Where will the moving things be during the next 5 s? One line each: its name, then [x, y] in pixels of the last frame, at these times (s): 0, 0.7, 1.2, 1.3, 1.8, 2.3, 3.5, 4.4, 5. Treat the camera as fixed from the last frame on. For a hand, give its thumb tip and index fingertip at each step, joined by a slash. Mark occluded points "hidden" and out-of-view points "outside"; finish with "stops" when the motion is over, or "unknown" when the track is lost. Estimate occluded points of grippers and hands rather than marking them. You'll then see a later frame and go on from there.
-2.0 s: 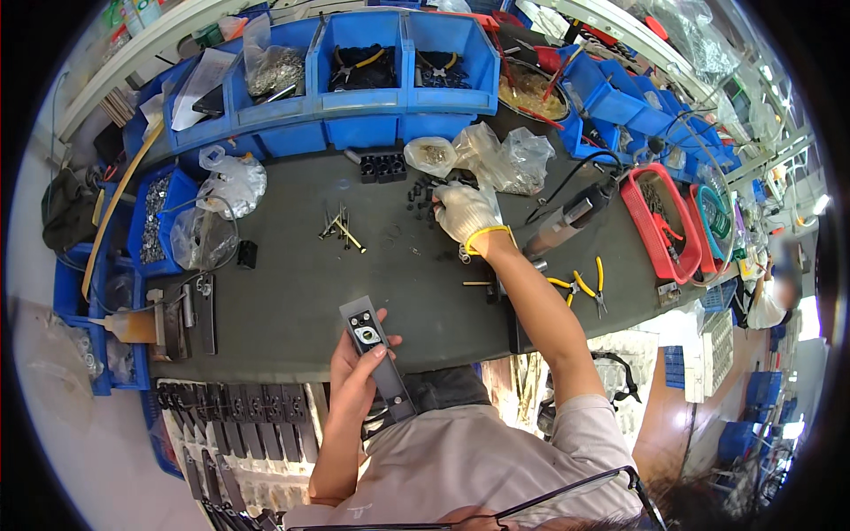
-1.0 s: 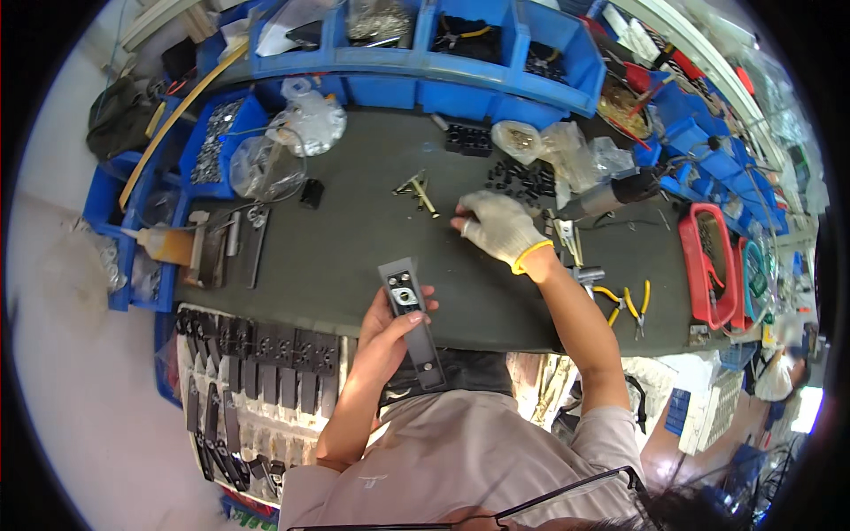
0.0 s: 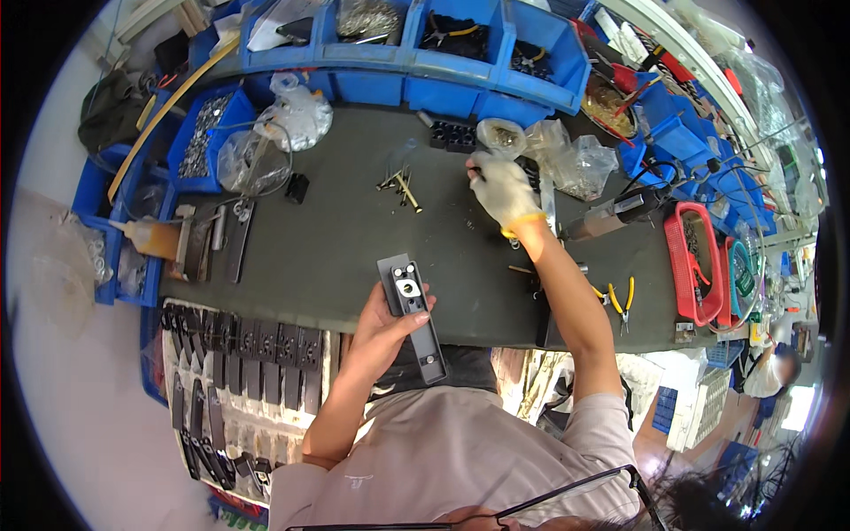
dark gray door handle assembly: [413, 317] [434, 329] [431, 310] [421, 311] [382, 326] [387, 315] [392, 310] [421, 325] [442, 321]
silver metal cover plate with holes: [547, 200] [547, 200] [547, 200] [547, 200] [541, 194] [543, 210] [560, 206] [426, 328] [443, 326]
left hand: [422, 316]/[407, 277] [443, 336]/[425, 284] [450, 330]/[428, 280] [436, 327]/[422, 283] [375, 312]/[390, 301] [406, 325]/[397, 311] [412, 318]/[402, 303] [416, 322]/[411, 280] [456, 335]/[433, 282]
right hand: [477, 171]/[476, 166] [438, 316]/[444, 306] [450, 311]/[458, 296] [445, 314]/[452, 297] [537, 210]/[546, 210] [552, 210]/[559, 212] [570, 228]/[559, 226] [432, 290]/[447, 302] [448, 289]/[462, 269]

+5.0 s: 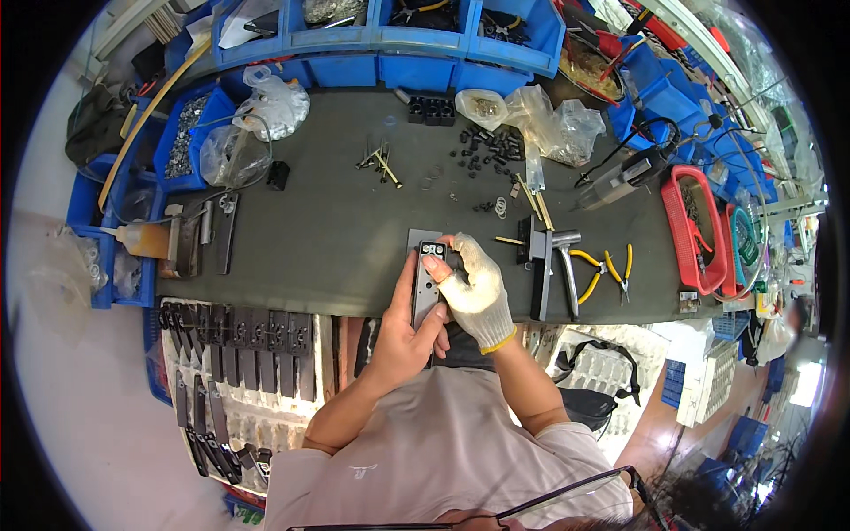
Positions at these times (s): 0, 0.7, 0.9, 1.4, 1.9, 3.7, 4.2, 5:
dark gray door handle assembly: [426, 292] [420, 300] [395, 218] [442, 171] [452, 187] [408, 281] [407, 283] [423, 279]
silver metal cover plate with holes: [426, 297] [427, 305] [407, 222] [454, 176] [465, 194] [407, 275] [406, 275] [427, 274]
corded electric screwdriver: [633, 164] [633, 164] [633, 164] [598, 149] [650, 237] [597, 322] [593, 310] [589, 302]
left hand: [441, 306]/[415, 253] [433, 309]/[443, 312] [414, 236]/[417, 244] [443, 195]/[431, 190] [462, 207]/[451, 205] [433, 268]/[435, 290] [432, 269]/[443, 286] [438, 286]/[450, 290]
right hand: [429, 258]/[444, 237] [431, 278]/[436, 254] [570, 210]/[579, 199] [562, 159]/[577, 140] [637, 250]/[617, 190] [577, 331]/[567, 278] [583, 324]/[573, 275] [570, 310]/[566, 263]

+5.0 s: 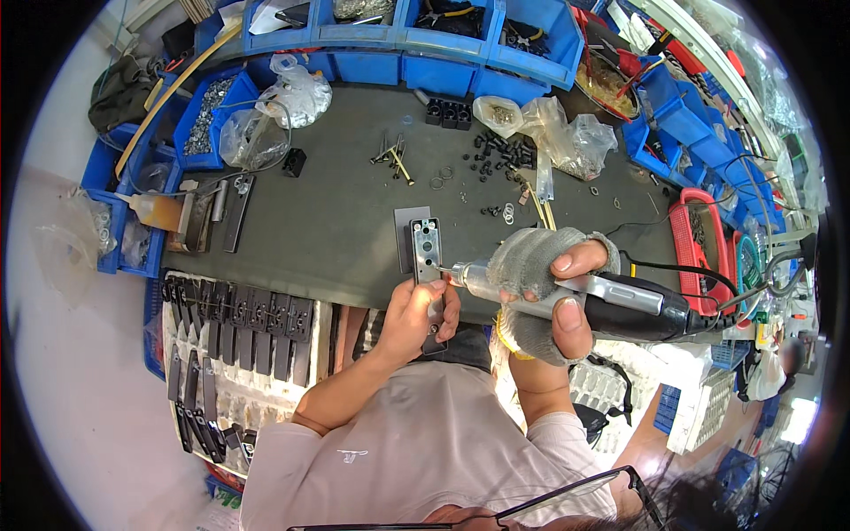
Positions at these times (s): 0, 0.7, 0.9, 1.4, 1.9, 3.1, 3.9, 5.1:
dark gray door handle assembly: [425, 275] [429, 273] [433, 272] [452, 204] [434, 234] [435, 275] hidden [440, 279]
silver metal cover plate with holes: [429, 269] [436, 269] [440, 268] [462, 209] [440, 234] [440, 269] hidden [445, 275]
corded electric screwdriver: [579, 297] [580, 296] [580, 293] [622, 284] [616, 294] [607, 308] [593, 284] [603, 278]
left hand: [439, 283]/[450, 289] [446, 282]/[452, 299] [449, 282]/[457, 293] [455, 232]/[440, 228] [460, 253]/[453, 260] [449, 268]/[469, 290] unknown
right hand: [561, 306]/[561, 262] [555, 305]/[561, 272] [557, 300]/[559, 251] [622, 288]/[619, 243] [617, 307]/[614, 259] [606, 323]/[607, 276] [576, 288]/[579, 248] [598, 276]/[600, 235]

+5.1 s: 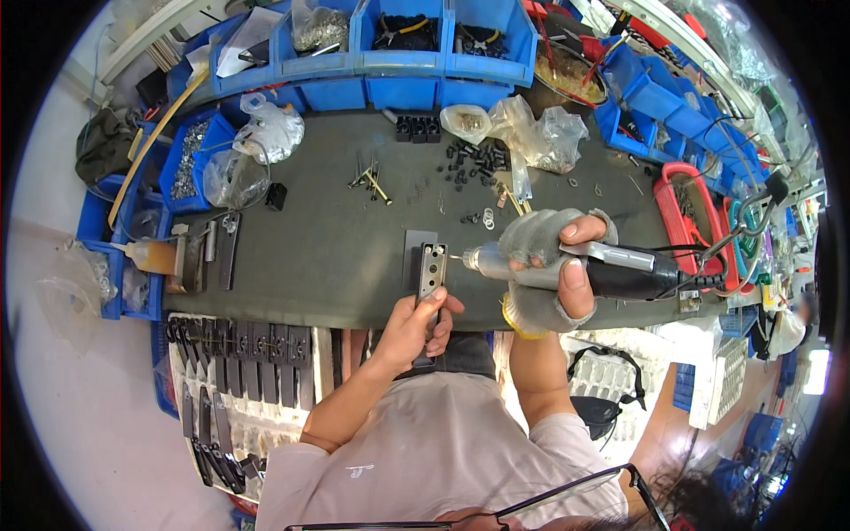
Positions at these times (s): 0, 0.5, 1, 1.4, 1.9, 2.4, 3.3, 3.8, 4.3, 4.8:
dark gray door handle assembly: [425, 292] [429, 292] [425, 291] [423, 297] [415, 296] [414, 288] [400, 288] [378, 286] [394, 289] [402, 287]
silver metal cover plate with holes: [429, 288] [435, 288] [429, 287] [426, 296] [418, 294] [420, 288] [399, 287] [377, 284] [391, 287] [400, 284]
corded electric screwdriver: [578, 269] [573, 263] [583, 270] [538, 191] [510, 158] [510, 158] [510, 158] [525, 181] [555, 291] [552, 297]
left hand: [441, 289]/[458, 311] [446, 292]/[459, 315] [442, 290]/[456, 309] [420, 280]/[454, 314] [414, 280]/[448, 311] [426, 290]/[439, 313] [428, 297]/[434, 304] [402, 284]/[413, 296] [412, 282]/[421, 304] [422, 281]/[429, 305]
right hand: [568, 269]/[565, 227] [566, 258]/[563, 218] [588, 268]/[580, 228] [509, 181]/[522, 167] [467, 243]/[484, 220] [435, 272]/[441, 261] [488, 278]/[502, 260] [491, 188]/[503, 153] [548, 312]/[530, 251] [556, 323]/[536, 259]

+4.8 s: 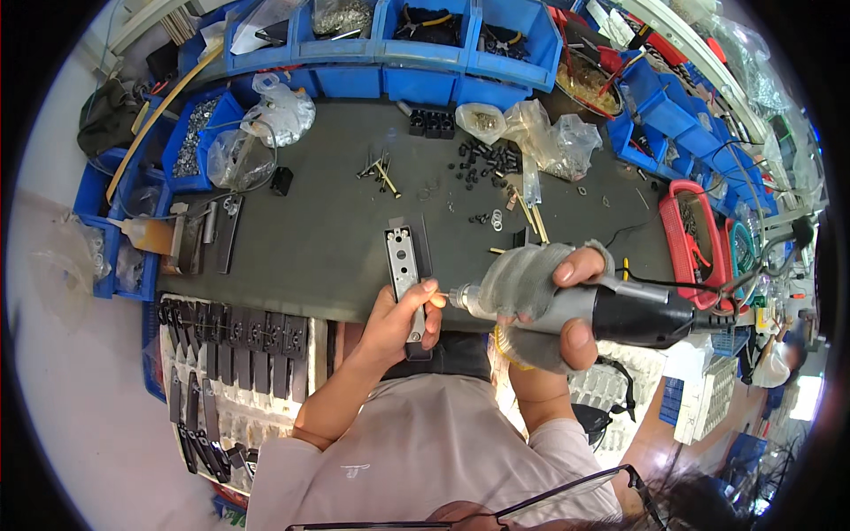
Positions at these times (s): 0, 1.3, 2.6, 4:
dark gray door handle assembly: [409, 285] [419, 289] [411, 279] [411, 262]
silver metal cover plate with holes: [408, 283] [418, 285] [416, 274] [420, 258]
corded electric screwdriver: [574, 309] [592, 312] [584, 327] [545, 326]
left hand: [431, 281]/[436, 306] [438, 279]/[460, 288] [403, 257]/[448, 276] [403, 236]/[452, 255]
right hand: [578, 336]/[558, 270] [607, 350]/[590, 274] [597, 356]/[578, 284] [528, 367]/[509, 304]

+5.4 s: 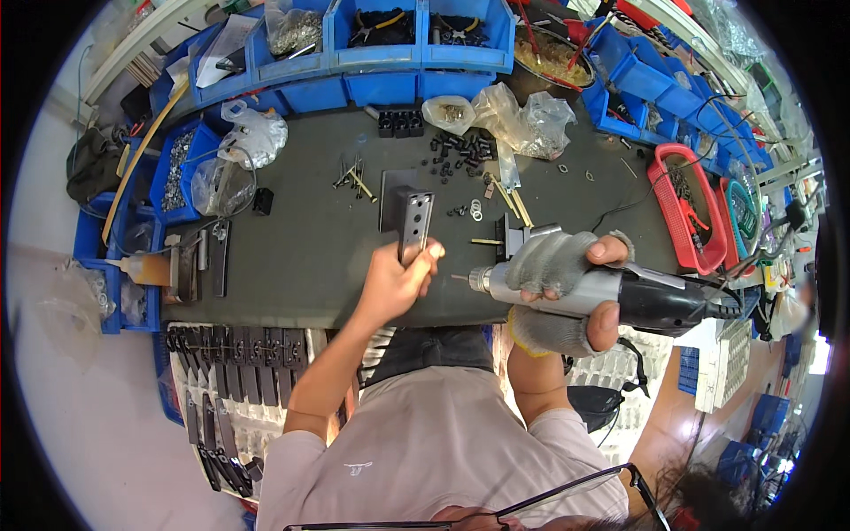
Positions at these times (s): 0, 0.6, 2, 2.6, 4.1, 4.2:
dark gray door handle assembly: [406, 232] [403, 276] [388, 270] [392, 267] [417, 196] [414, 198]
silver metal cover plate with holes: [414, 231] [403, 272] [391, 263] [396, 260] [426, 202] [423, 204]
corded electric screwdriver: [595, 292] [582, 314] [539, 318] [529, 313] [578, 261] [579, 263]
left hand: [435, 246]/[435, 258] [430, 274]/[432, 304] [396, 251]/[426, 259] [403, 251]/[431, 260] [423, 218]/[413, 212] [423, 219]/[413, 214]
right hand: [611, 313]/[591, 242] [597, 345]/[572, 263] [541, 347]/[519, 273] [530, 338]/[511, 282] [574, 277]/[556, 217] [573, 278]/[556, 217]

